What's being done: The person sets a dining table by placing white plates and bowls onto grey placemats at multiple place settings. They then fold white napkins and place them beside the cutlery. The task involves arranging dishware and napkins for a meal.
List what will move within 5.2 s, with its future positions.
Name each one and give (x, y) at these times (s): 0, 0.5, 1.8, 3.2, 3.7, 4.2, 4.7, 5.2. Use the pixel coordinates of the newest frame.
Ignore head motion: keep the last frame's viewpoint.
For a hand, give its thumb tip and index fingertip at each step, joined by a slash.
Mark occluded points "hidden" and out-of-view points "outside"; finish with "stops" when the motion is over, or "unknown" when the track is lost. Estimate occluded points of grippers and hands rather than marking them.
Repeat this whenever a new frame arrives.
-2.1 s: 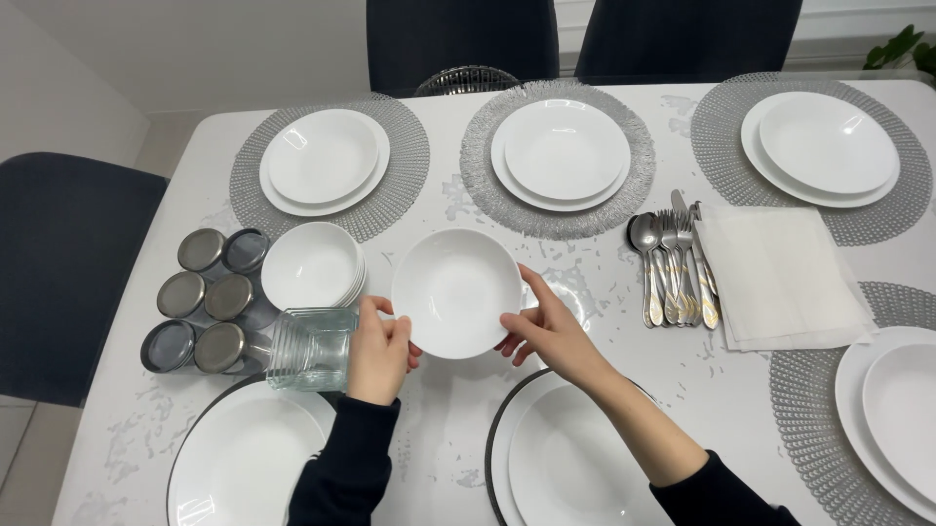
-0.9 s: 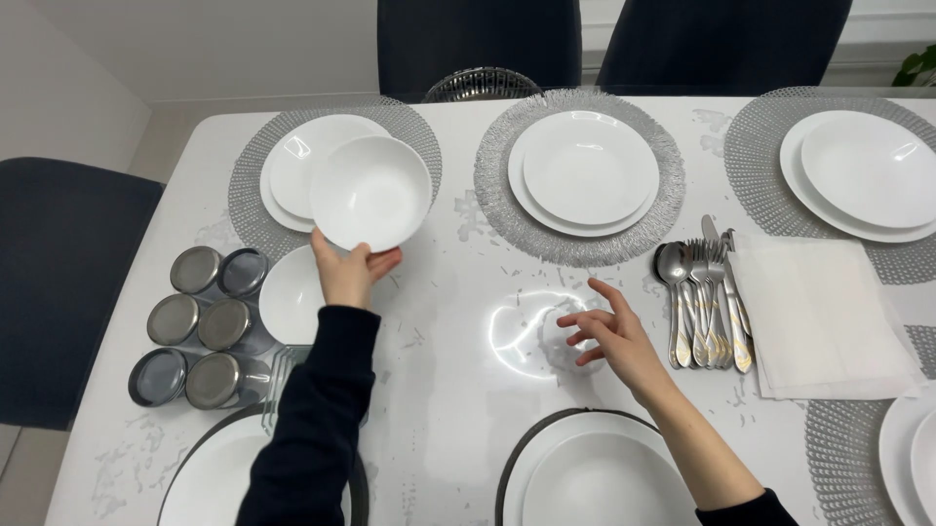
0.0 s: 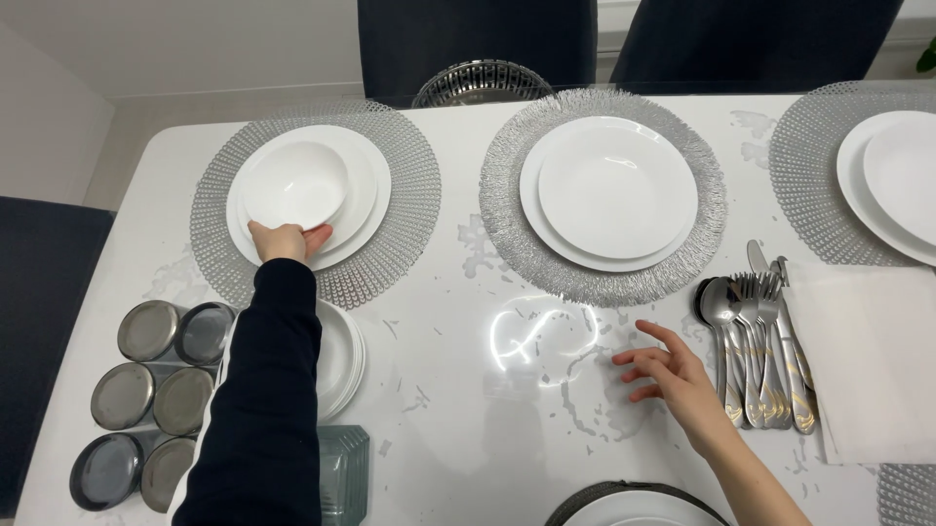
small white bowl: (329, 359) (329, 359) (295, 327) (263, 314) (282, 425) outside outside outside
left hand: (297, 240)/(249, 228) (297, 246)/(252, 225) (262, 360)/(245, 363) (202, 342)/(180, 316) (227, 455)/(210, 408) outside/(191, 507) outside outside
right hand: (642, 357)/(635, 326) (650, 357)/(644, 330) (696, 464)/(675, 433) (707, 465)/(686, 438) (699, 505)/(673, 471) outside outside outside

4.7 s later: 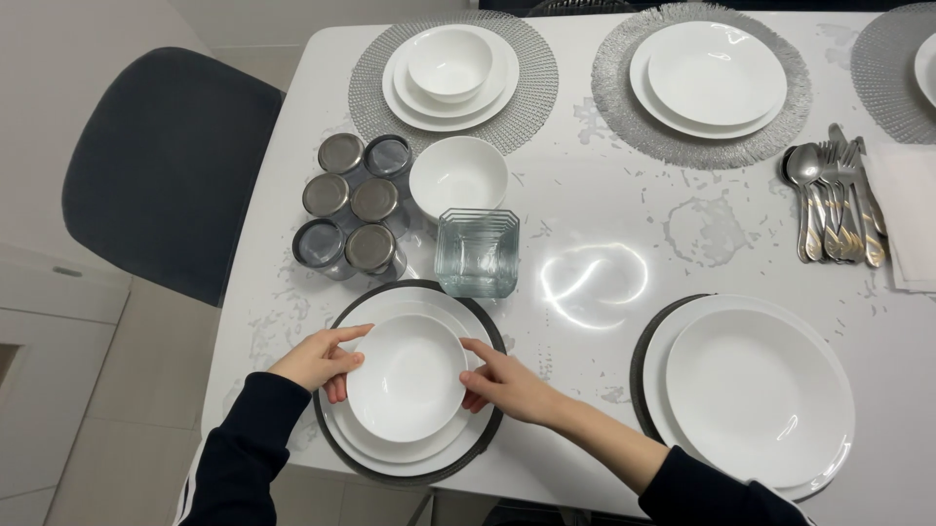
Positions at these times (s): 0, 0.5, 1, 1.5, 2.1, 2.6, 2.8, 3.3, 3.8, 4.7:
small white bowl: (458, 177) (458, 177) (458, 177) (458, 177) (458, 177) (458, 177) (458, 177) (459, 174) (430, 185) (665, 183)
left hand: (360, 359)/(371, 332) (362, 357)/(378, 330) (362, 362)/(376, 337) (366, 292)/(366, 286) (490, 235)/(487, 228) (387, 195)/(378, 194) (387, 202)/(374, 210) (399, 214)/(379, 221) (378, 214)/(370, 235) (578, 207)/(567, 234)
right hand: (461, 374)/(457, 346) (458, 381)/(455, 353) (457, 387)/(454, 354) (555, 335)/(543, 314) (783, 261)/(755, 253) (833, 232)/(806, 224) (831, 225)/(805, 218) (812, 229)/(791, 220) (808, 238)/(787, 232) (808, 224)/(772, 208)

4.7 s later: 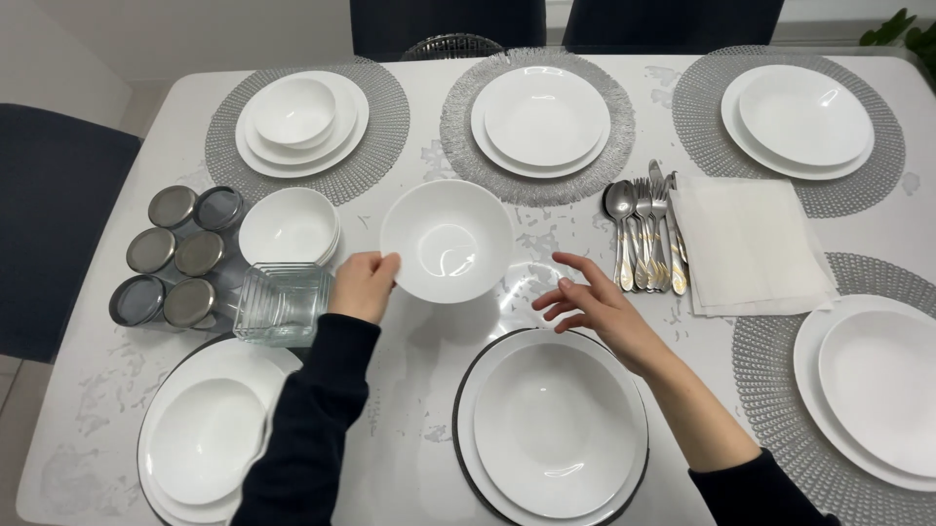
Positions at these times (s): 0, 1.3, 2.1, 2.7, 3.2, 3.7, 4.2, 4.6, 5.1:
small white bowl: (446, 241) (568, 132) (546, 116) (545, 119) (544, 110) stops
left hand: (398, 259)/(395, 284) (433, 249)/(448, 275) (445, 249)/(453, 274) (444, 253)/(453, 277) (432, 262)/(443, 284) (322, 255)/(327, 260) (250, 258)/(244, 282) (268, 268)/(231, 285) (271, 273)/(251, 283)
right hand: (561, 279)/(553, 259) (603, 167)/(618, 138) (574, 146)/(586, 127) (573, 147)/(583, 132) (593, 191)/(588, 184) (594, 263)/(591, 245) (595, 268)/(586, 255) (597, 265)/(590, 251) (601, 269)/(602, 247)

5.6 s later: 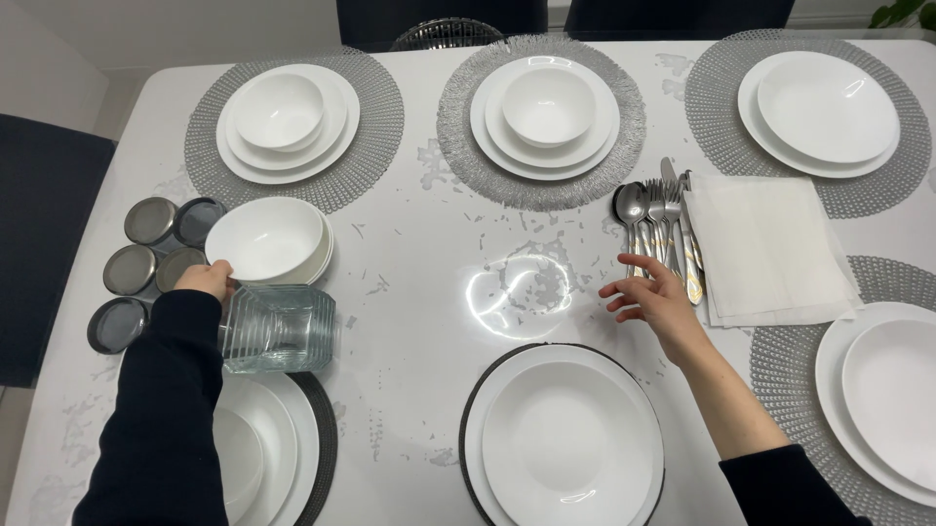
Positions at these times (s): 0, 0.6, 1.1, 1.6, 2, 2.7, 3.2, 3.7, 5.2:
small white bowl: (265, 238) (364, 255) (554, 432) (572, 456) stops
small white bowl: (300, 267) (300, 267) (300, 267) (300, 267) (300, 267) (300, 267) (300, 267) (300, 267) (259, 223)
left hand: (232, 269)/(235, 287) (311, 284)/(315, 303) (482, 411)/(478, 436) (511, 444)/(506, 472) (510, 449)/(500, 479) (514, 456)/(505, 487) (356, 305)/(355, 318) (224, 264)/(212, 272) (205, 260)/(203, 261)
right hand: (620, 284)/(619, 259) (648, 317)/(635, 297) (624, 393)/(602, 378) (616, 433)/(610, 411) (620, 437)/(610, 422) (620, 438)/(610, 420) (650, 337)/(643, 316) (617, 280)/(608, 263) (625, 295)/(613, 283)

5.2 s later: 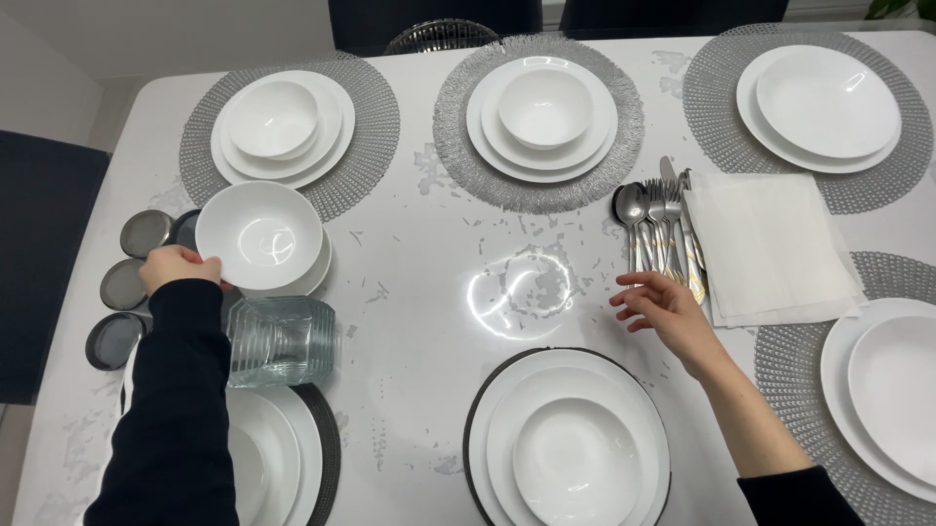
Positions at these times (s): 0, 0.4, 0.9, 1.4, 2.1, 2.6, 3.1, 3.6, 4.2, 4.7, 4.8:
small white bowl: (259, 234) (324, 247) (522, 333) (640, 328) (855, 151) (850, 106) (839, 107) (836, 106) (838, 95) stops
left hand: (205, 270)/(203, 271) (272, 265)/(264, 263) (452, 318)/(443, 318) (560, 329)/(558, 328) (540, 277)/(537, 267) (535, 261)/(537, 252) (530, 261)/(531, 252) (534, 259)/(534, 251) (521, 278)/(527, 271) (439, 312)/(446, 307) (403, 294)/(417, 294)
right hand: (630, 296)/(617, 283) (617, 319)/(608, 298) (585, 352)/(582, 314) (697, 357)/(691, 316) (889, 198)/(909, 181) (868, 151)/(888, 139) (852, 150)/(868, 142) (845, 147)/(863, 141) (829, 193)/(821, 190) (757, 277)/(734, 270) (745, 279)/(723, 274)

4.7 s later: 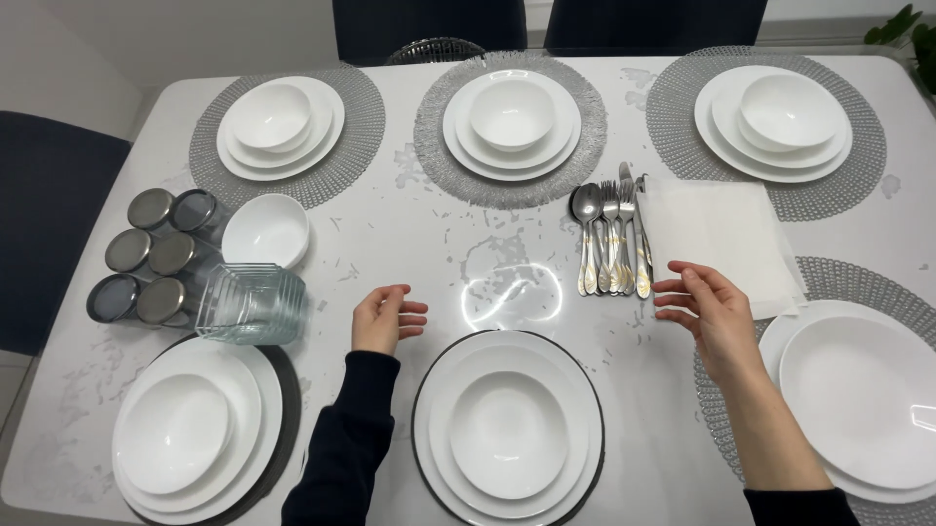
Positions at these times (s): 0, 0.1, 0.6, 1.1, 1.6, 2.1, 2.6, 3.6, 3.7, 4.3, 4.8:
small white bowl: (265, 232) (265, 232) (265, 232) (271, 231) (299, 224) (414, 261) (498, 329) (841, 331) (862, 337) (893, 404) (879, 407)
left hand: (397, 292)/(407, 291) (370, 277)/(386, 281) (310, 244)/(341, 245) (319, 251)/(327, 249) (345, 257)/(354, 261) (426, 308)/(434, 325) (490, 363)/(496, 385) (493, 337)/(509, 364) (499, 338)/(515, 363) (518, 325)/(534, 350) (514, 329)/(529, 352)
right hand: (688, 271)/(671, 265) (676, 273)/(660, 268) (633, 278)/(619, 273) (624, 284)/(613, 273) (627, 294)/(615, 282) (586, 315)/(573, 304) (562, 320)/(562, 297) (879, 347)/(867, 331) (903, 354)/(890, 334) (923, 396)/(897, 369) (911, 398)/(886, 375)

